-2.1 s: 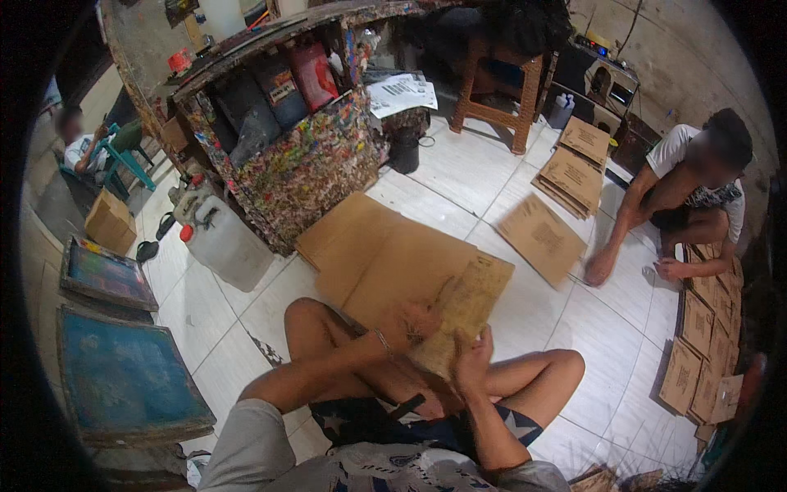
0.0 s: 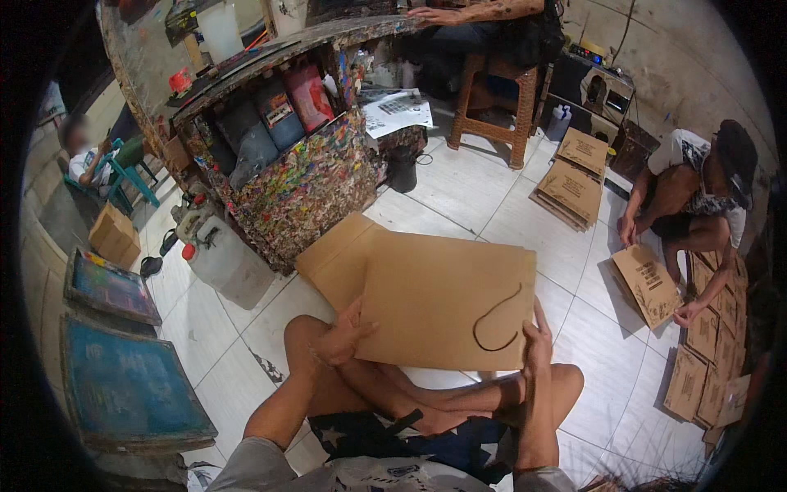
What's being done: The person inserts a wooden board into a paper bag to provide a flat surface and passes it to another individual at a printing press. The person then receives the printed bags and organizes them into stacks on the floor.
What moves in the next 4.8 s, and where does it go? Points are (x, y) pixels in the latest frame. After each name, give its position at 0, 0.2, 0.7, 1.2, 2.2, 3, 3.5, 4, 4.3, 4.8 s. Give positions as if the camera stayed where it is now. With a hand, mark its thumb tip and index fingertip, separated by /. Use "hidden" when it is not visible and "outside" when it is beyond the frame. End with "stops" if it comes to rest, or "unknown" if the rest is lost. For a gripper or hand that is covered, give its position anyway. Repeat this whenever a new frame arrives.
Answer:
wooden board with yellow smear: hidden (634, 251) (634, 251) (536, 282) (486, 321) (487, 319) (488, 320) (490, 321) (488, 317) (480, 339)
brown paper bag with cord handle: (445, 303) (438, 258) (446, 78) (526, 235) stops
brown paper bag with cord handle: (334, 256) (334, 256) (334, 256) (334, 256) (334, 256) (334, 256) (366, 266) (369, 262) (368, 261) (359, 273)
left hand: (376, 312)/(381, 295) (348, 285)/(359, 264) (358, 307)/(376, 309) (389, 299)/(379, 273) (372, 294)/(375, 285) (363, 305)/(355, 274) (364, 310)/(365, 302) (349, 290)/(346, 277) (364, 304)/(355, 292) (378, 302)/(370, 297)
right hand: (523, 320)/(533, 296) (521, 283)/(528, 261) (517, 124)/(527, 110) (505, 312)/(514, 296) (514, 341)/(546, 327) (513, 342)/(544, 326) (514, 342)/(545, 328) (516, 344)/(547, 330) (528, 329)/(528, 325) (539, 355)/(540, 335)

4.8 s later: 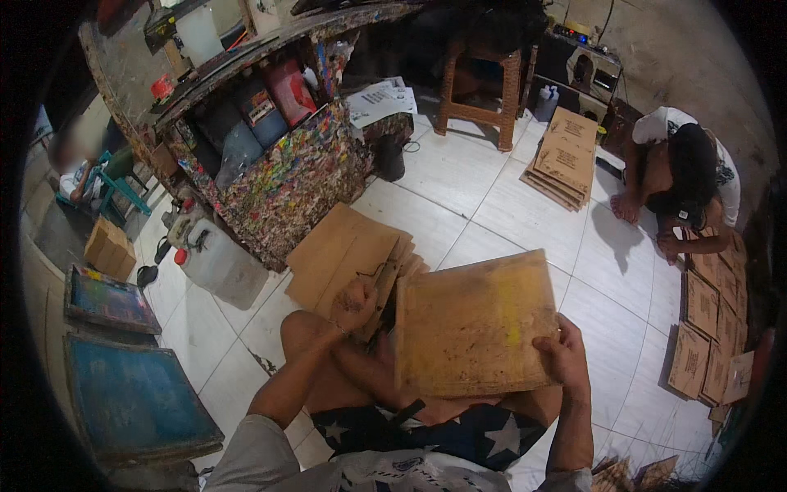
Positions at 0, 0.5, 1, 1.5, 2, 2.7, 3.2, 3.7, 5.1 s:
wooden board with yellow smear: (476, 326) (468, 294) (466, 309) (467, 309) (458, 313) (498, 296) (507, 296) hidden hidden
brown paper bag with cord handle: (344, 264) (351, 270) (354, 272) (355, 273) (363, 270) (419, 285) (417, 306) (423, 306) outside
left hand: (371, 293)/(363, 290) (391, 306)/(386, 301) (383, 323)/(389, 307) (381, 319)/(388, 309) (395, 322)/(394, 316) (364, 271)/(363, 266) (357, 303)/(366, 296) (367, 310)/(370, 301) (379, 301)/(366, 281)
right hand: (537, 339)/(537, 318) (522, 317)/(523, 302) (520, 329)/(523, 315) (521, 331)/(522, 317) (481, 342)/(485, 329) (486, 325)/(489, 308) (517, 304)/(521, 285) (495, 319)/(502, 293) (480, 293)/(493, 276)

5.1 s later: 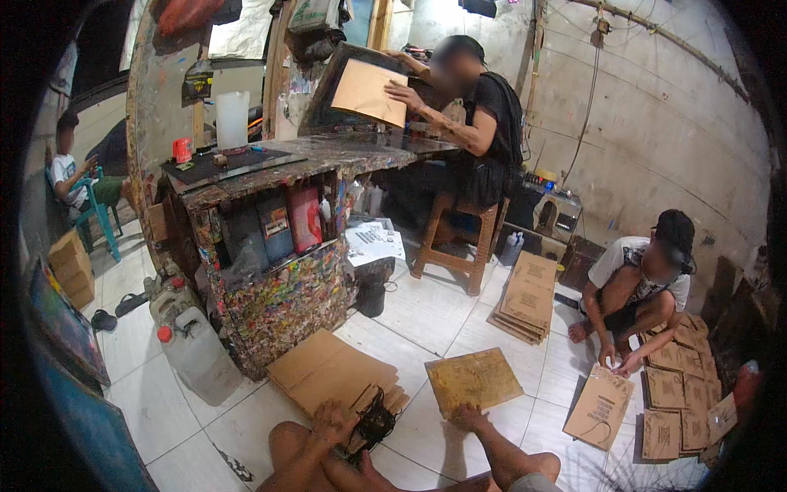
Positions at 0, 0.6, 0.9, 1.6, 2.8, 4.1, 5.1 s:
stained wooden board: (475, 381) (456, 428) (450, 431) (481, 427) (448, 431) (435, 416) (430, 423)
brown paper bag with cord handle: (332, 375) (375, 377) (356, 373) (354, 388) (346, 390) (341, 390) (396, 405)
left hand: (352, 423)/(339, 403) (353, 416)/(340, 402) (337, 405)/(330, 402) (350, 415)/(343, 404) (358, 411)/(349, 407) (351, 423)/(335, 419) (406, 450)/(401, 438)
right hand: (450, 417)/(461, 403) (488, 434)/(496, 429) (484, 437)/(507, 424) (535, 428)/(535, 416) (507, 430)/(505, 417) (498, 416)/(494, 406) (428, 437)/(430, 428)

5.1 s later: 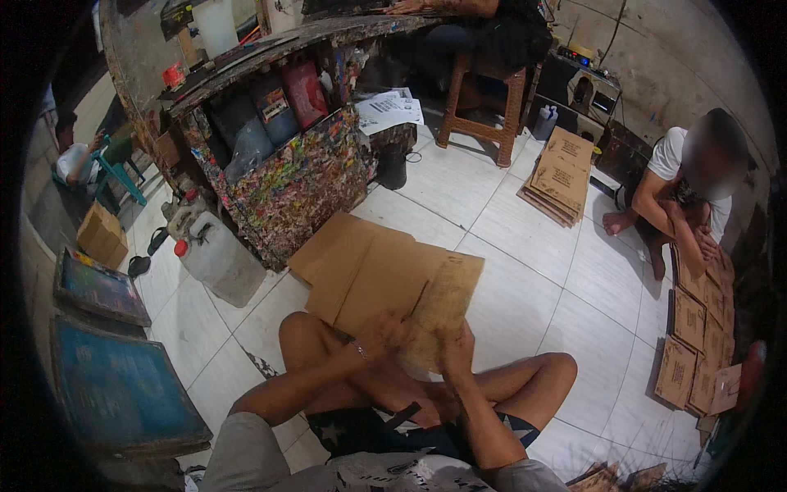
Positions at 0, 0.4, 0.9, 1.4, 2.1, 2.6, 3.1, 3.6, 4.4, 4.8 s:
stained wooden board: (443, 307) (504, 322) (518, 319) (497, 306) (522, 108) hidden hidden hidden hidden hidden
brown paper bag with cord handle: (375, 283) (422, 296) (426, 312) (417, 318) (439, 86) hidden hidden hidden hidden hidden
brown paper bag with cord handle: (322, 248) (322, 248) (322, 248) (322, 248) (322, 248) (322, 248) (346, 252) (357, 264) stops
left hand: (416, 338)/(412, 323) (373, 290)/(362, 277) (373, 312)/(378, 305) (365, 316)/(374, 309) (361, 297)/(364, 297) (375, 293)/(359, 272) (359, 278)/(359, 273) (349, 290)/(337, 277) (345, 301)/(338, 296) (342, 296)/(334, 304)
right hand: (440, 323)/(444, 314) (498, 346)/(501, 333) (520, 335)/(530, 310) (503, 327)/(501, 310) (506, 117)/(521, 112) (466, 235)/(461, 235) (467, 346)/(468, 339) (462, 349)/(463, 344) (503, 332)/(516, 322) (503, 326)/(515, 319)

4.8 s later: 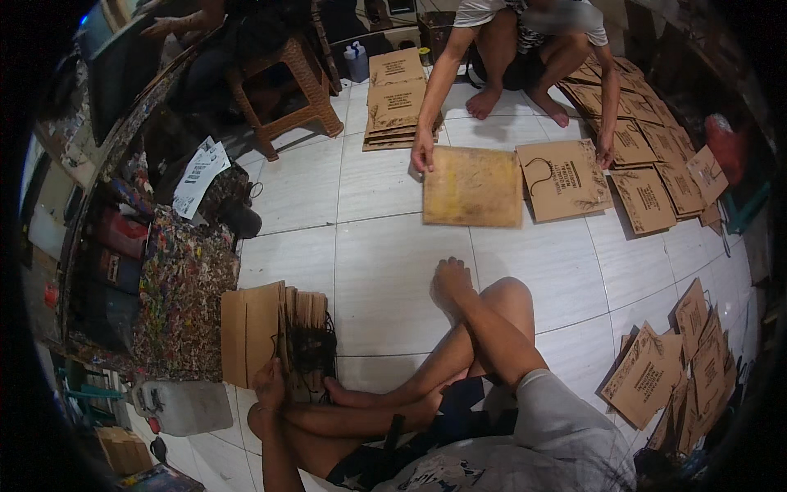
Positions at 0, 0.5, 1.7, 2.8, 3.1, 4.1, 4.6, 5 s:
wooden board with yellow smear: (472, 187) (472, 187) (372, 350) (318, 349) (360, 330) hidden hidden hidden
brown paper bag with cord handle: (255, 332) (251, 338) (251, 356) (279, 347) (292, 357) (291, 356) (208, 272) (187, 133)
left hand: (275, 361)/(278, 369) (276, 364)/(276, 365) (301, 349)/(300, 349) (348, 354)/(336, 339) (279, 342)/(251, 336) (276, 370)/(280, 357) (229, 363)/(238, 345) (328, 351)/(298, 337)
right hand: (435, 280)/(443, 265) (429, 291)/(435, 279) (450, 289)/(436, 278) (353, 346)/(350, 337) (390, 334)/(387, 326) (390, 312)/(384, 283) (302, 220)/(298, 213) (257, 111)/(258, 101)

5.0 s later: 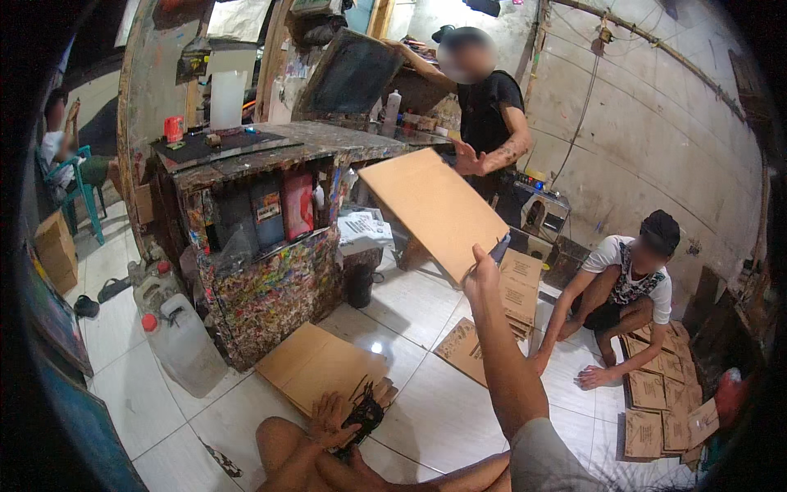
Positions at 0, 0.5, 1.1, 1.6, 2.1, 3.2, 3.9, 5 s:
stained wooden board: hidden hidden hidden hidden (557, 346) (463, 416) (433, 428) (433, 403)
brown paper bag with cord handle: (320, 369) (320, 369) (347, 369) (380, 372) (395, 375) (380, 366) (353, 369) (338, 386)
left hand: (356, 424)/(339, 397) (355, 415)/(346, 400) (351, 393)/(343, 389) (335, 401)/(331, 391) (341, 409)/(333, 390) (337, 405)/(327, 401) (336, 395)/(326, 398) (355, 412)/(348, 407)
right hand: (476, 245)/(474, 238) (448, 275)/(435, 276) (432, 447)/(430, 447) (425, 448)/(424, 445) (425, 449)/(426, 446) (441, 449)/(445, 435) (478, 407)/(480, 408) (502, 380)/(498, 380)

